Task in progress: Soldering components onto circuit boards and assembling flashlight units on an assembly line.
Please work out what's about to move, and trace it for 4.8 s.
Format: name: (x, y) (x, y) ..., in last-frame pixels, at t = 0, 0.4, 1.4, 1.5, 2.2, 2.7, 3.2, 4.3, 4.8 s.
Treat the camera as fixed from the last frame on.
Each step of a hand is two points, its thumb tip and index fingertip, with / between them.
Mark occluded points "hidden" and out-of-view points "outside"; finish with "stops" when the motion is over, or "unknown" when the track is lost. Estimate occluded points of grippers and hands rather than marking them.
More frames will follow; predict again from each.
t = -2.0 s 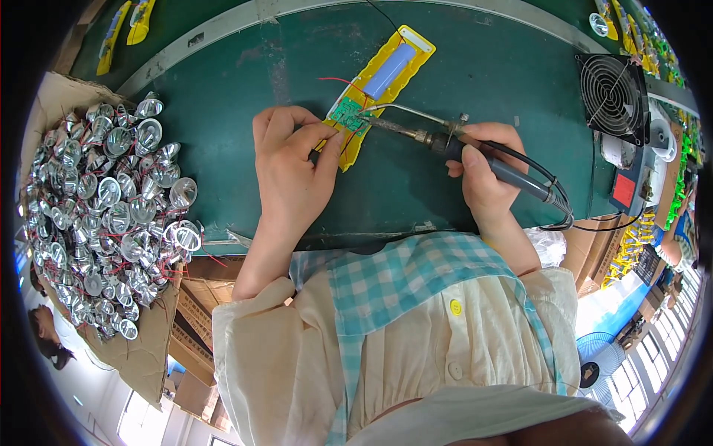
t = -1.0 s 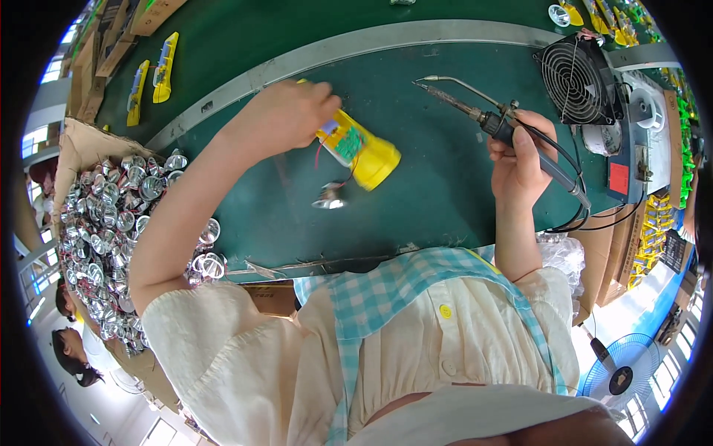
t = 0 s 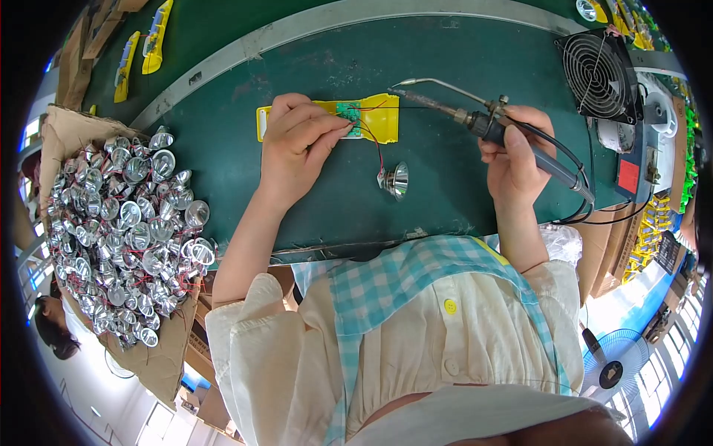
soldering iron: (496, 132) (458, 144) (458, 140) (459, 140) (524, 125) (539, 126) (537, 123) (439, 155) (439, 155)
yellow flashlight housing: (331, 119) (331, 118) (331, 120) (331, 121) outside outside outside hidden hidden
yellow flashlight housing: (156, 36) (156, 36) (156, 36) (156, 36) (156, 36) (156, 36) (307, 94) (319, 122) (323, 121)
silver reflector with wires: (394, 180) (394, 180) (394, 180) (394, 180) (364, 36) outside outside hidden hidden
left hand: (344, 135)/(344, 127) (331, 131)/(330, 127) (330, 129)/(329, 127) (330, 129)/(328, 128) outside outside (318, 129)/(288, 105) (313, 162)/(311, 158) unknown
right hand: (510, 129)/(513, 111) (461, 145)/(464, 124) (460, 142)/(465, 120) (461, 142)/(467, 120) (533, 124)/(538, 110) (553, 130)/(554, 112) (558, 126)/(556, 107) (439, 154)/(443, 133) unknown

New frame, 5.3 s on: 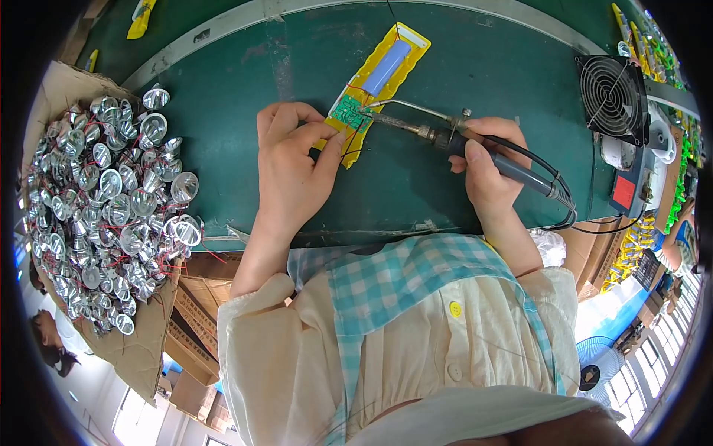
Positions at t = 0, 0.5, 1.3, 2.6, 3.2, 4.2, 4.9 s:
soldering iron: (468, 148) (474, 147) (449, 147) (560, 133) (535, 143) (475, 134) (491, 134)
yellow flashlight housing: (370, 90) (378, 93) (376, 90) (369, 87) (384, 85) (382, 78) (391, 75)
silver reflector with wires: (314, 155) (454, 122) stops
left hand: (337, 139)/(334, 135) (335, 146)/(332, 137) (335, 123)/(332, 122) (321, 114)/(333, 77) (372, 100)/(375, 91) (364, 101)/(360, 97) unknown
right hand: (470, 146)/(476, 124) (476, 145)/(480, 124) (444, 149)/(454, 124) (580, 142)/(582, 122) (546, 145)/(552, 124) (475, 137)/(482, 116) (490, 134)/(499, 115)

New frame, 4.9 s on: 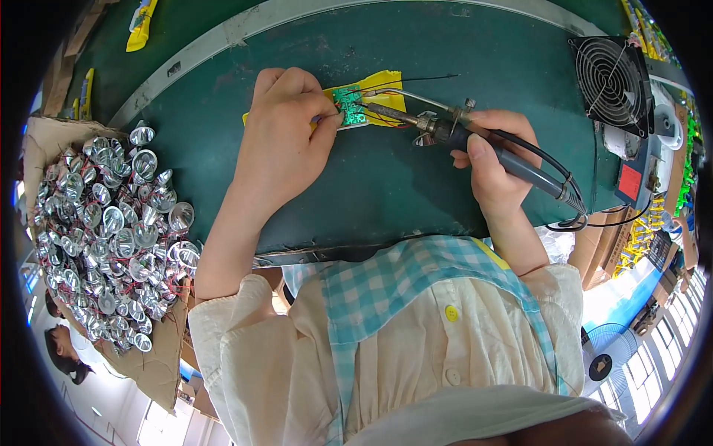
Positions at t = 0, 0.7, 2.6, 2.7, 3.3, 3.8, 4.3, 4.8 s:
soldering iron: (470, 140) (511, 133) (540, 129) (537, 129) (445, 164) (437, 164) (445, 160) (443, 158)
yellow flashlight housing: (331, 103) (330, 99) outside stops
yellow flashlight housing: (141, 22) (141, 22) (141, 22) (141, 22) (348, 110) stops
silver reflector with wires: hidden hidden (95, 152) (96, 146) hidden hidden hidden (287, 170)
right hand: (469, 142)/(479, 118) (520, 133)/(527, 113) (559, 134)/(561, 111) (557, 134)/(560, 112) (444, 165)/(450, 139) (435, 165)/(440, 140) (447, 161)/(451, 134) (444, 161)/(450, 135)

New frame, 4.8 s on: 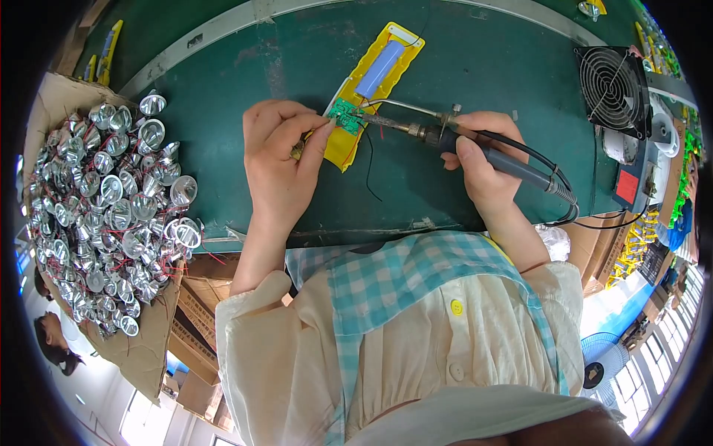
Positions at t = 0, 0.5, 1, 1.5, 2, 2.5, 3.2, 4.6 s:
soldering iron: (459, 143) (443, 141) (454, 142) (532, 130) (561, 132) (566, 133) (554, 136) (501, 121)
yellow flashlight housing: (368, 91) (368, 90) (366, 93) (370, 90) (363, 83) (397, 74) (405, 74) (409, 69)
silver reflector with wires: (299, 149) (304, 141) (302, 141) (279, 158) (359, 173) (421, 141) (431, 146) (431, 146)
left hand: (326, 130)/(322, 124) (327, 126)/(325, 124) (326, 128)/(324, 128) (347, 95)/(387, 85) (328, 76)/(348, 53) (366, 99)/(363, 58) (385, 71)/(388, 64) (385, 87)/(384, 82)
right hand: (460, 145)/(466, 121) (443, 142)/(451, 118) (454, 145)/(461, 121) (533, 127)/(542, 110) (558, 126)/(563, 110) (572, 133)/(581, 119) (565, 139)/(571, 117) (501, 124)/(506, 104)

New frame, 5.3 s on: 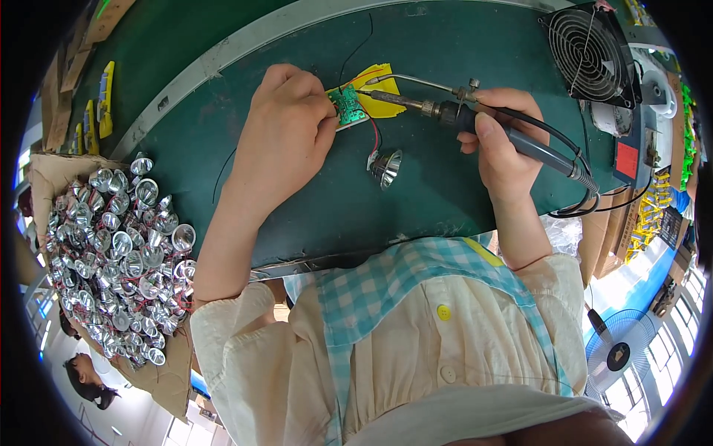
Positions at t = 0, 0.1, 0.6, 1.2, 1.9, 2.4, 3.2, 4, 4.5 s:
soldering iron: (474, 122) (474, 120) (537, 116) (546, 109) (536, 107) (530, 103) (523, 100) (498, 139) (424, 169)
yellow flashlight housing: (338, 107) (335, 110) outside outside outside outside outside outside hidden
yellow flashlight housing: (106, 99) (106, 99) (106, 99) (106, 99) (314, 109) (335, 129) (340, 125) stops
silver reflector with wires: (385, 167) (385, 167) (365, 41) outside outside outside outside outside hidden
silver reflector with wires: hidden hidden hidden hidden hidden hidden (210, 146) (221, 145) (281, 200)
left hand: (330, 119)/(326, 116) (327, 125)/(326, 113) outside (144, 33)/(128, 34) (307, 155)/(281, 124) (308, 179)/(302, 176) (210, 163)/(217, 151) (246, 131)/(245, 124) (302, 179)/(297, 178)
right hand: (479, 122)/(482, 97) (480, 120)/(482, 97) (546, 115)/(551, 97) (560, 112)/(562, 95) (554, 110)/(556, 88) (547, 104)/(550, 84) (542, 101)/(543, 82) (512, 139)/(518, 118) (425, 171)/(431, 147)

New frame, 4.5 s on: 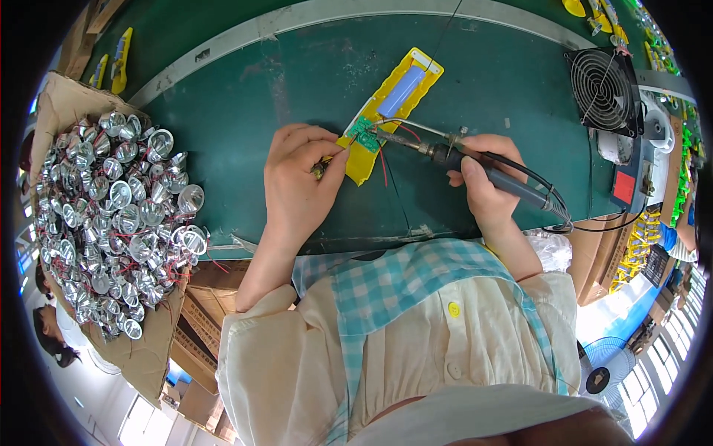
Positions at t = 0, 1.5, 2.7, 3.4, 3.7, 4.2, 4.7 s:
soldering iron: (462, 162) (463, 167) (541, 141) (567, 151) (553, 146) (507, 136) (495, 130)
yellow flashlight housing: (384, 114) (385, 113) (380, 114) (377, 83) (383, 87) stops
silver reflector with wires: (320, 168) (329, 174) (316, 182) (481, 85) stops
left hand: (341, 155)/(337, 152) (350, 160)/(349, 158) (358, 105)/(400, 82) (375, 104)/(370, 63) (392, 80)/(393, 71) (389, 97)/(391, 90) (385, 101)/(388, 92)
right hand: (463, 164)/(471, 143) (464, 168)/(472, 147) (555, 144)/(557, 125) (583, 156)/(585, 139) (565, 150)/(568, 133) (510, 135)/(515, 118) (496, 134)/(502, 114)

